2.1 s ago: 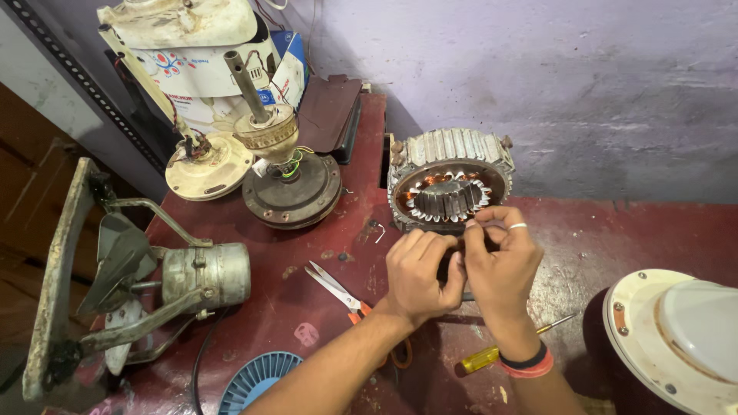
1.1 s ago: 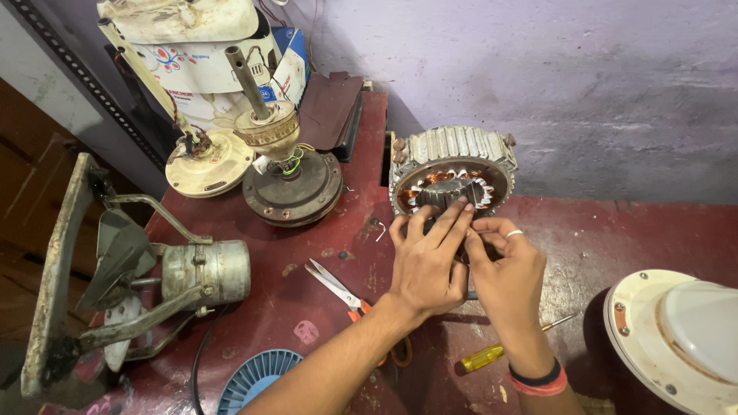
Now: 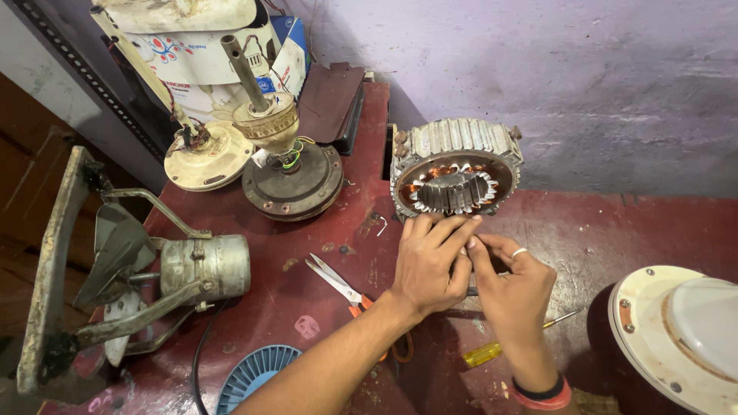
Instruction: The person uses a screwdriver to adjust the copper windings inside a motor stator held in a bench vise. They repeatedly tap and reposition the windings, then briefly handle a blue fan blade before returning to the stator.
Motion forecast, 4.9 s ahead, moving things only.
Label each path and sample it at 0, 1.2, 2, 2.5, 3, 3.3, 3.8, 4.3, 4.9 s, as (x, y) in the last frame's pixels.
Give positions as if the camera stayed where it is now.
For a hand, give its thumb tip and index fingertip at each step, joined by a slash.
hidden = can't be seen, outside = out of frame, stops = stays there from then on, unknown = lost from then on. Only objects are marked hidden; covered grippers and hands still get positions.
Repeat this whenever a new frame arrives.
left hand: (464, 252)/(478, 218) (487, 250)/(480, 214) (488, 249)/(487, 219) (486, 250)/(485, 220) (481, 249)/(487, 233) (487, 261)/(493, 248) (493, 281)/(503, 268) (489, 289)/(497, 278) (462, 258)/(466, 245)
right hand: (476, 242)/(482, 233) (471, 146)/(455, 148) (476, 143)/(468, 151) (479, 153)/(471, 165) (526, 176)/(483, 171) (475, 216)/(470, 176) (471, 219)/(470, 174) (461, 226)/(467, 176) (497, 289)/(515, 251)

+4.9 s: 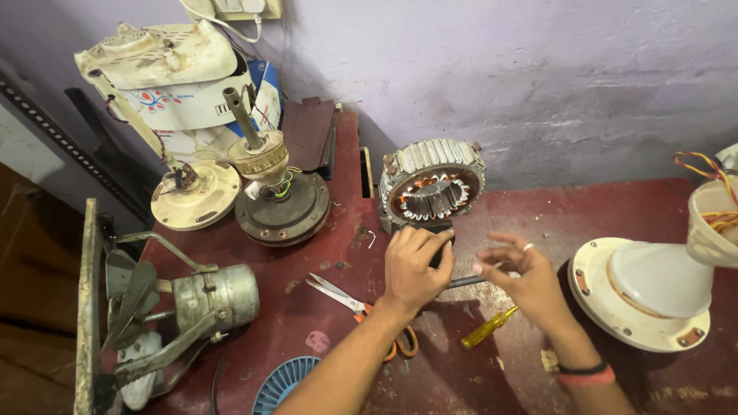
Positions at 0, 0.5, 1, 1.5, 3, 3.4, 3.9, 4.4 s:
thin translucent insulation strip: hidden hidden (477, 311) (483, 227) (459, 201) (456, 199) (453, 193) (451, 195)
left hand: (449, 244)/(451, 234) (459, 246)/(466, 227) (465, 244)/(467, 229) (441, 236)/(440, 221) (442, 252)/(447, 218) (437, 248)/(437, 222) (440, 251)/(442, 221) (434, 247)/(434, 213)
right hand: (479, 269)/(487, 236) (482, 297)/(483, 284) (491, 313)/(493, 302) (491, 231)/(494, 230) (462, 203)/(466, 214) (461, 202)/(466, 213) (458, 196)/(462, 204) (457, 197)/(462, 202)

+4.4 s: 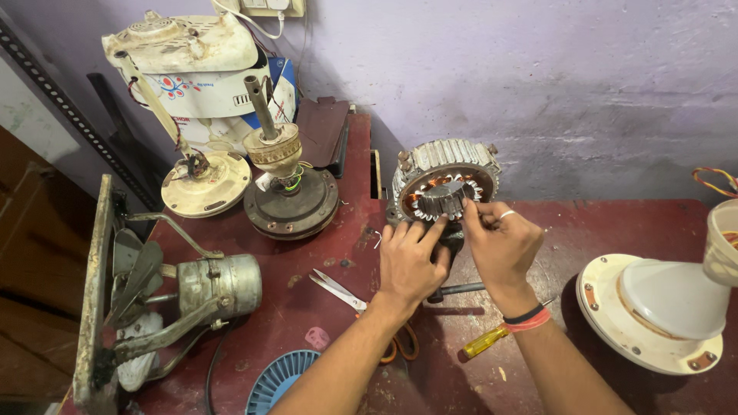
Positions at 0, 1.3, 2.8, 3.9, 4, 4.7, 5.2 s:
left hand: (443, 248)/(445, 214) (450, 224)/(443, 204) stops
right hand: (468, 199)/(474, 205) (474, 202)/(480, 211) (467, 245)/(473, 234) (465, 209)/(468, 203) (466, 215)/(471, 210) (548, 158)/(532, 169) (456, 151)/(448, 154)

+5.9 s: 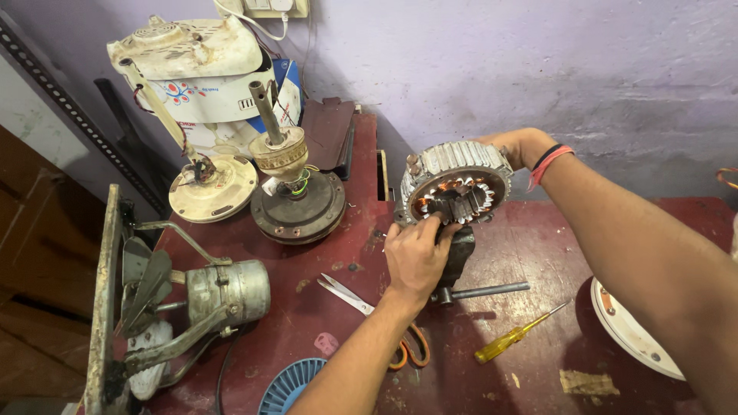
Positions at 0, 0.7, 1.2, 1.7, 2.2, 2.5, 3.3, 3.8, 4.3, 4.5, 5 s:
left hand: (457, 225)/(440, 221) (459, 229)/(455, 217) (480, 247)/(470, 237) (522, 284)/(482, 276) (476, 282)/(461, 292) (489, 299)/(471, 303) (469, 268)/(456, 284) (448, 240)/(444, 234) (440, 233)/(436, 225) (437, 233)/(429, 222) (403, 237)/(394, 216)
right hand: (469, 156)/(459, 158) (480, 162)/(469, 157) (490, 160)/(482, 158) (500, 145)/(481, 139) (490, 153)/(476, 156) (490, 156)/(478, 159) (495, 158)/(481, 161) (534, 192)/(535, 204) (505, 240)/(507, 234) (494, 235)/(502, 228) (460, 234)/(471, 234)

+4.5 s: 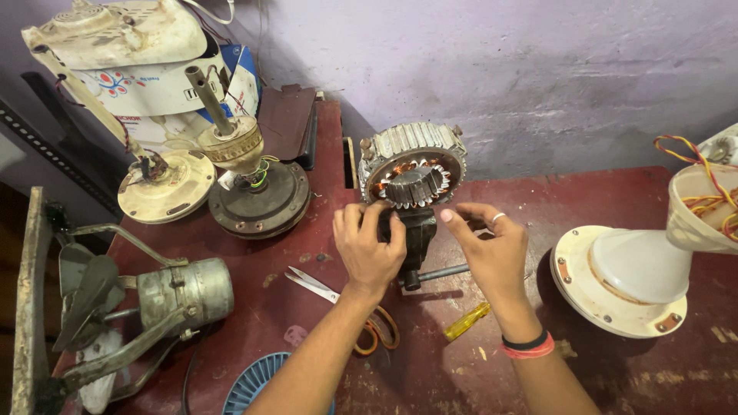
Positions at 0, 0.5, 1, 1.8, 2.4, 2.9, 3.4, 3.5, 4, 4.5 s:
left hand: (393, 217)/(384, 206) (360, 223)/(351, 203) (357, 219)/(352, 185) (438, 247)/(429, 228) (460, 261)/(431, 256) (441, 243)/(429, 257) (443, 244)/(430, 259) (443, 245)/(431, 260) (447, 252)/(435, 266) (454, 262)/(440, 274)
right hand: (447, 215)/(457, 208) (416, 216)/(428, 216) (430, 209)/(429, 213) (436, 204)/(440, 218) (431, 206)/(444, 223) (489, 130)/(496, 142) (436, 147)/(430, 151) (436, 145)/(428, 147) (441, 146)/(442, 150) (439, 149)/(437, 157)

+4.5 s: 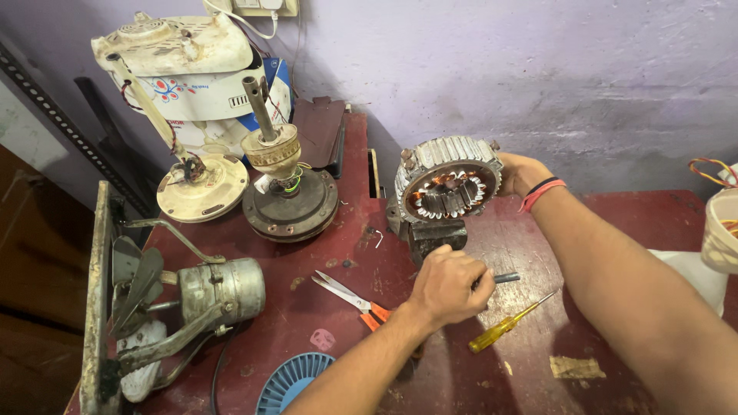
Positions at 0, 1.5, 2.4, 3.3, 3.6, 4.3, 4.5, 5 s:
left hand: (490, 274)/(475, 285) (495, 293)/(480, 300) (499, 297)/(484, 304) (498, 303)/(491, 304) (495, 312)/(484, 314) (510, 321)/(479, 319) (504, 280)/(475, 288) (499, 278)/(476, 285)
right hand: (466, 164)/(463, 171) (471, 211)/(467, 186) (467, 217)/(466, 189) (459, 218)/(460, 192) (461, 220)/(460, 188) stops

